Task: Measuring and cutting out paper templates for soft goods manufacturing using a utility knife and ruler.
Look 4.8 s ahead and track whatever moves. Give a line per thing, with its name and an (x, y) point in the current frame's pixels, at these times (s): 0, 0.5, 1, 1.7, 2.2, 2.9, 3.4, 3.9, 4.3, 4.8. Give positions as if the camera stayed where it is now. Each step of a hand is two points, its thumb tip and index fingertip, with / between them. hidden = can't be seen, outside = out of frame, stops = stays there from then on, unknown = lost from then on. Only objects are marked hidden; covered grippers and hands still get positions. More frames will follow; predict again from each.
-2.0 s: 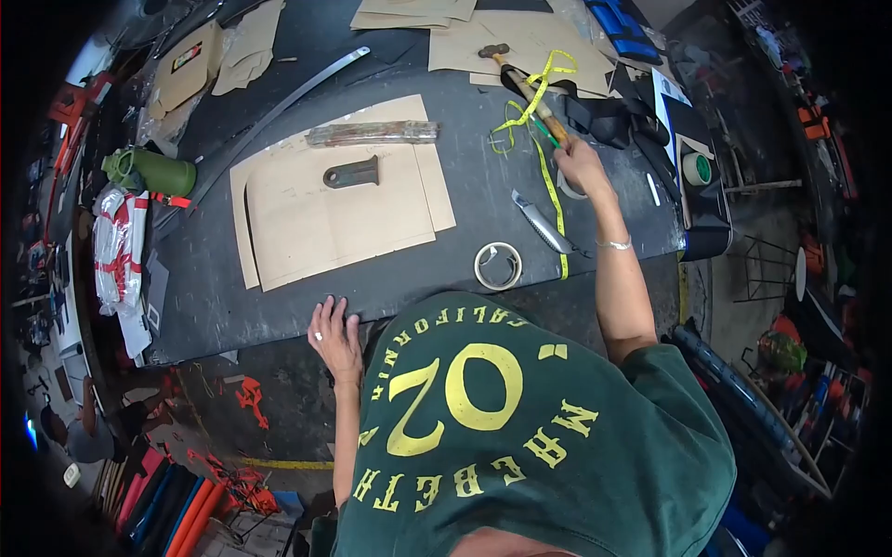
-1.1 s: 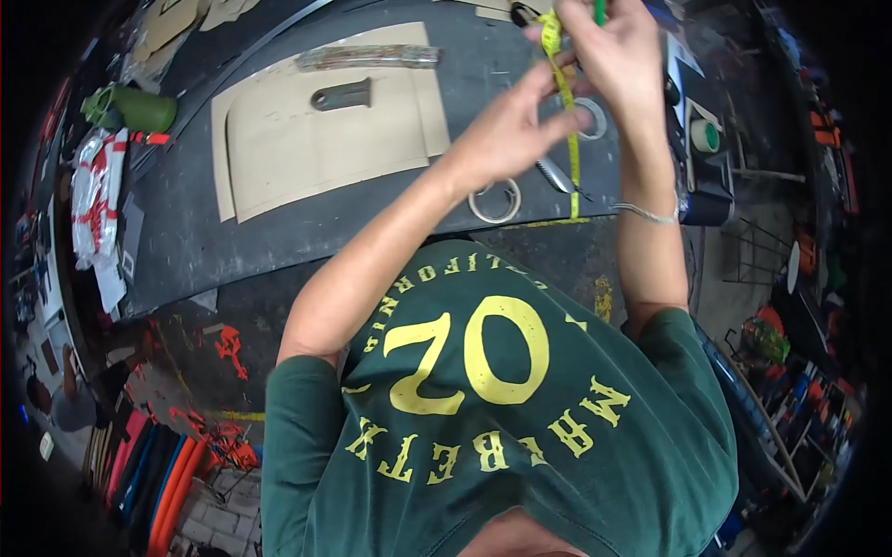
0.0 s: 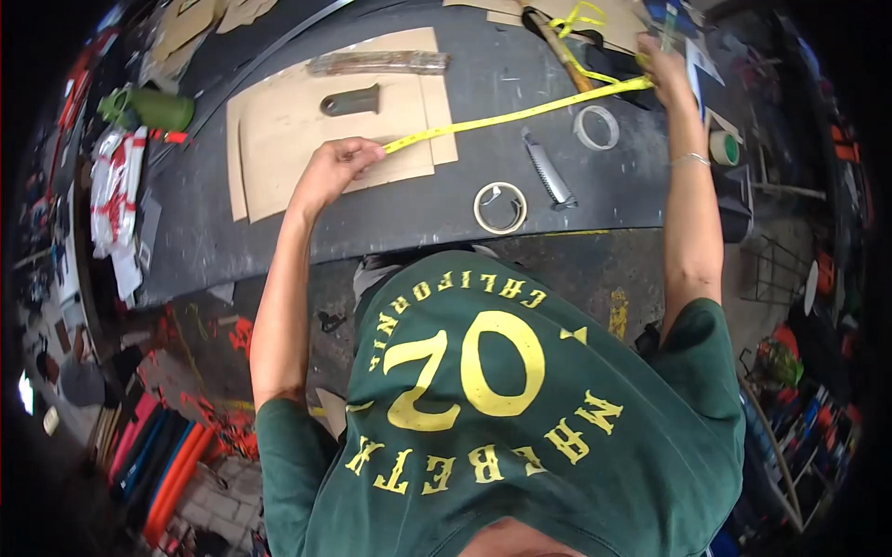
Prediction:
yellow measuring tape: (557, 102) (610, 101) (617, 142) (630, 133) (616, 126) (610, 124) (602, 121) (597, 120) stops
green pencil: (669, 25) (642, 46) (637, 73) (522, 139) (469, 185) (460, 192) (464, 193) (458, 199) (466, 208) (459, 209)
left hand: (389, 142)/(387, 147) (416, 180)/(415, 157) (370, 297)/(366, 281) (464, 225)/(458, 192) (475, 208)/(473, 189) (460, 208)/(457, 200) (465, 204)/(462, 200) (458, 205)/(456, 203) (463, 218)/(461, 213) (450, 226)/(450, 225)
right hand: (642, 36)/(640, 38) (653, 66)/(652, 57) (648, 83)/(647, 73) (558, 150)/(552, 142) (483, 205)/(481, 194) (475, 208)/(473, 200) (483, 212)/(480, 201) (471, 219)/(473, 210) (479, 231)/(482, 224) (469, 231)/(475, 227)

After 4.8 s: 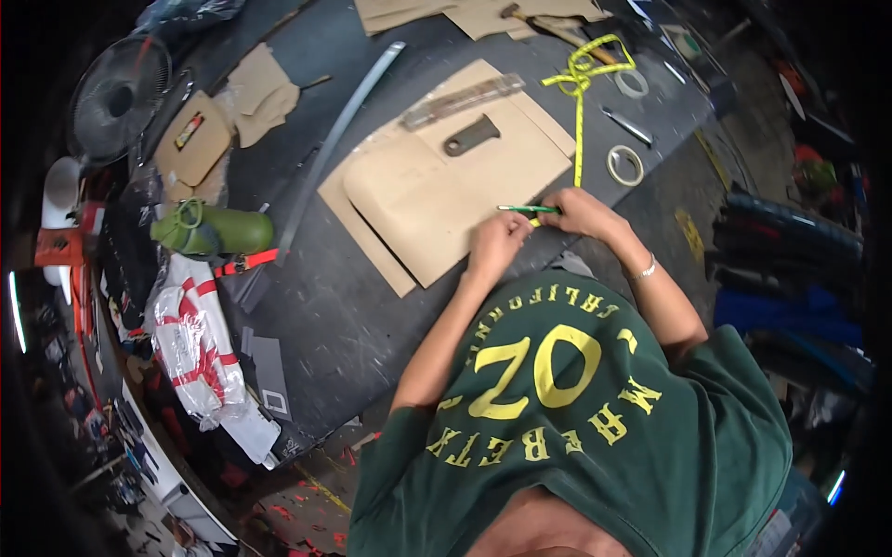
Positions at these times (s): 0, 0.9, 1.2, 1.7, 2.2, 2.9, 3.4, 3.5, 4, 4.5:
yellow measuring tape: (580, 84) (582, 82) (583, 84) (582, 76) (589, 88) (589, 102) (587, 95) stops
green pencil: (530, 209) (531, 210) (534, 215) (532, 212) (545, 214) (559, 176) (547, 165) (550, 169) (536, 193) (542, 180)
left hand: (532, 226)/(529, 227) (535, 224)/(531, 223) (537, 228)/(534, 229) (536, 229)/(534, 232) (542, 229)/(538, 230) (532, 220)/(527, 219) (530, 208)/(525, 206) (531, 211)/(525, 209) stops
right hand: (550, 220)/(550, 216) (550, 220)/(552, 216) (552, 226)/(554, 221) (552, 224)/(556, 221) (559, 223)/(561, 221) (571, 188)/(571, 181) (562, 168)/(557, 159) (564, 171)/(558, 162) (556, 199)/(543, 180) (561, 193)/(555, 187)

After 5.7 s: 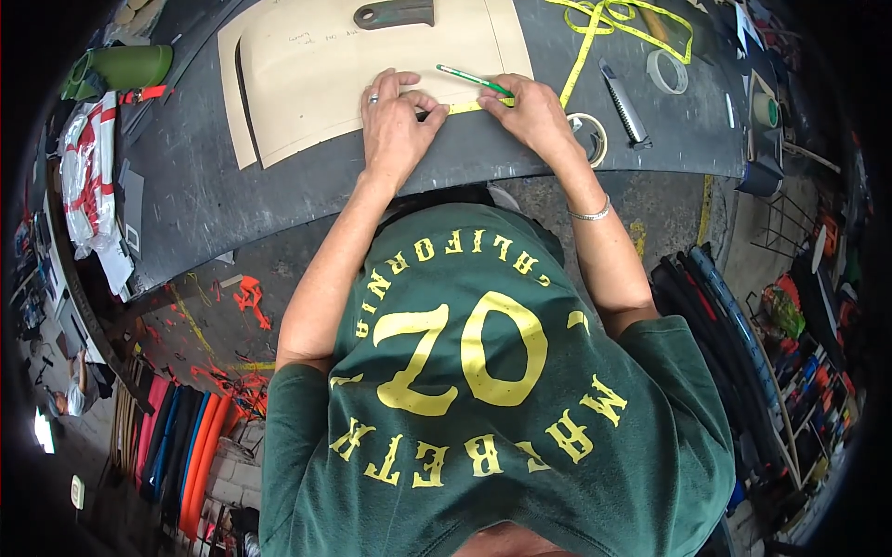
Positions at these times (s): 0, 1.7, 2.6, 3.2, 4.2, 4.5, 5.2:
green pencil: (477, 81) (520, 126) (513, 127) (510, 130) (499, 138) (498, 137) (512, 121)
right hand: (490, 98)/(495, 89) (485, 108)/(496, 108) (485, 98)/(490, 92) (483, 97)/(491, 94) (457, 116)/(471, 115) (457, 116)/(472, 116) (464, 105)/(473, 109)

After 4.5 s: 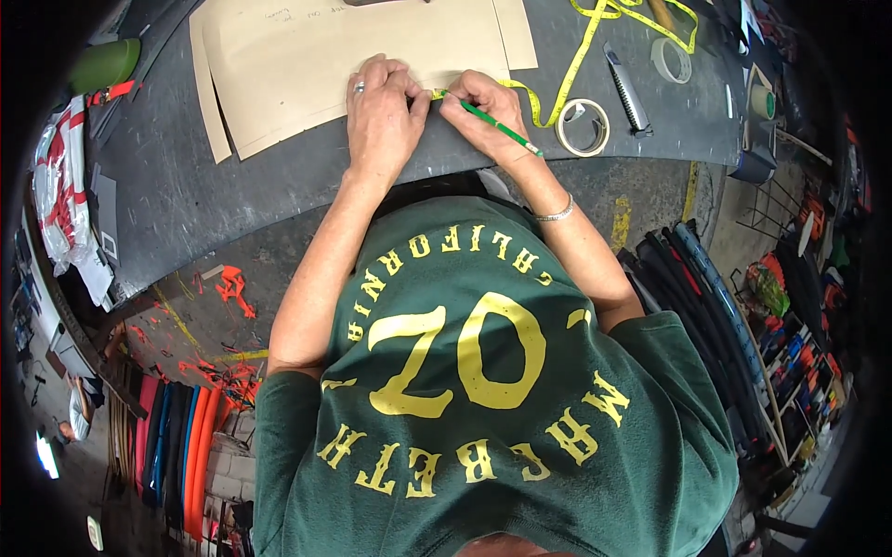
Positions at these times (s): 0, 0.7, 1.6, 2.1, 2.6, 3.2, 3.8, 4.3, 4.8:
yellow measuring tape: (588, 39) (591, 26) (558, 61) (564, 58) stops
green pencil: (495, 124) (509, 107) (380, 127) (391, 138) (388, 139) (399, 149) (401, 132) (383, 136) (385, 137)
left hand: (427, 94)/(417, 91) (428, 93)/(417, 89) (317, 112)/(309, 112) (315, 132)/(309, 129) (316, 131)/(309, 127) (316, 131)/(308, 127) (314, 131)/(306, 127) (307, 136)/(300, 135) (302, 133)/(297, 129)
right hand: (451, 102)/(466, 101) (458, 90)/(468, 94) (346, 106)/(350, 100) (354, 115)/(359, 110) (340, 108)/(327, 91) (357, 134)/(368, 132) (352, 127)/(363, 125) (344, 116)/(346, 107) (349, 115)/(351, 109)

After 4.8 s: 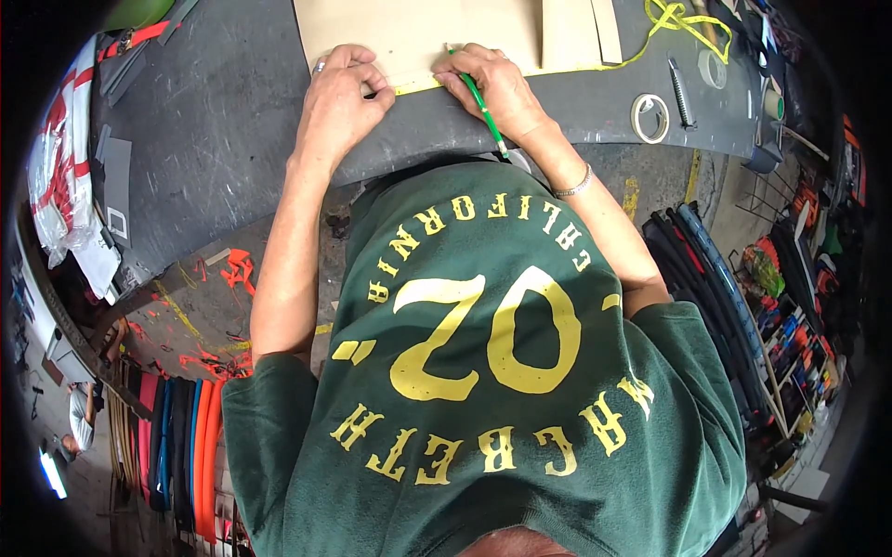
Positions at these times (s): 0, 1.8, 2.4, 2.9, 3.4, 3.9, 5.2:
yellow measuring tape: (636, 56) (640, 62) (700, 35) (700, 35) (700, 35) hidden hidden
green pencil: (481, 104) (496, 94) (597, 19) outside hidden hidden hidden
silver utility knife: (680, 93) (680, 93) (680, 93) (683, 98) (704, 103) (598, 89) (581, 83)
left hand: (387, 90)/(380, 86) (410, 124)/(406, 120) (471, 155)/(467, 143) (542, 45)/outside outside (544, 49)/(549, 20) (540, 53)/(540, 18)

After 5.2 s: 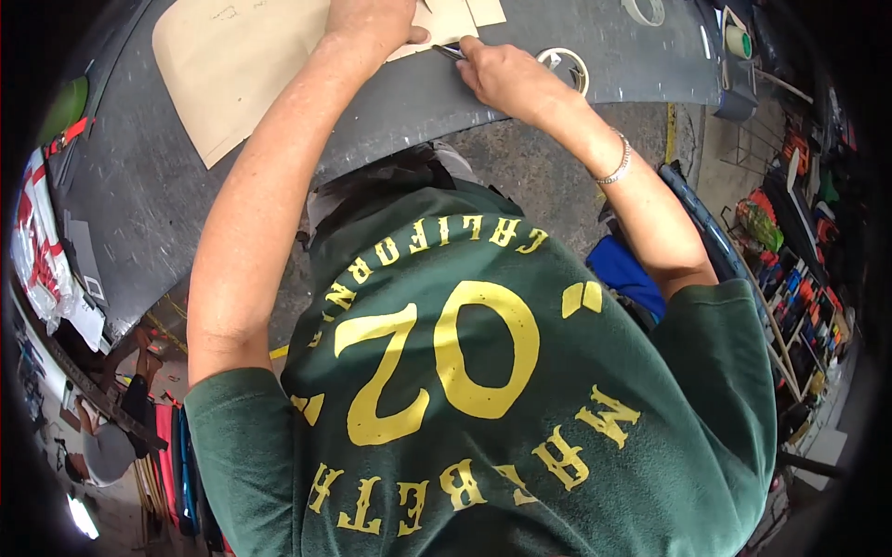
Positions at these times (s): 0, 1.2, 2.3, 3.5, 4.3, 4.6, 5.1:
silver utility knife: (457, 57) (426, 60) (509, 74) (523, 76) (583, 142) (492, 149) (348, 100)
left hand: (421, 38)/outside (397, 46)/(409, 5) (521, 54)/(540, 15) (524, 48)/(527, 7) (489, 48)/(503, 13) (357, 61)/(357, 38) (310, 90)/(298, 59)
right hand: (465, 64)/(475, 55) (444, 72)/(457, 65) (502, 85)/(513, 98) (515, 84)/(520, 99) (584, 124)/(578, 141) (492, 143)/(501, 155) (367, 95)/(378, 82)

